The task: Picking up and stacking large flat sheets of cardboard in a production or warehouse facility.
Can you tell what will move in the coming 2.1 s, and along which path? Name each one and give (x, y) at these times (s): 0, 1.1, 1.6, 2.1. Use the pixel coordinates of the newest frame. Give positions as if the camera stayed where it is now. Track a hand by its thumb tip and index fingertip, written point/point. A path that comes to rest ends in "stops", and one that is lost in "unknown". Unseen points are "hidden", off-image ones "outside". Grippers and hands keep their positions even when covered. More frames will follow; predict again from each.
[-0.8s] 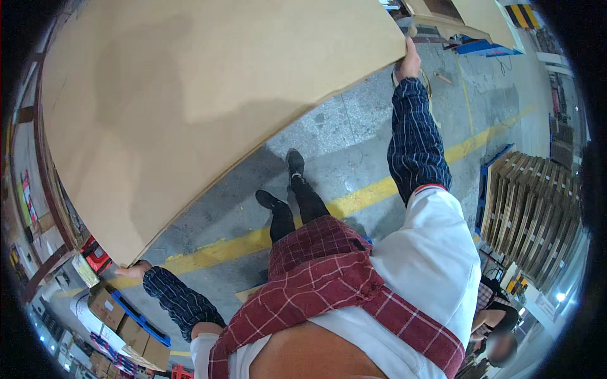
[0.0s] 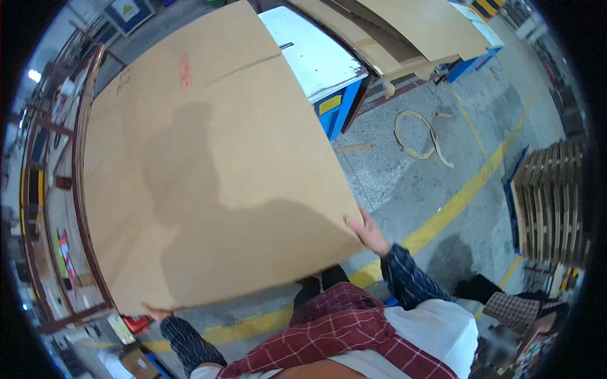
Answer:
large slotted cardboard sheet: (204, 156) (172, 155) stops
left hand: (144, 301)/(151, 290) (122, 267)/(124, 268) (143, 257)/(151, 255) (107, 193)/(106, 186)
right hand: (351, 217)/(355, 199) (229, 104)/(233, 84) (164, 153)/(161, 143) (167, 146)/(165, 138)

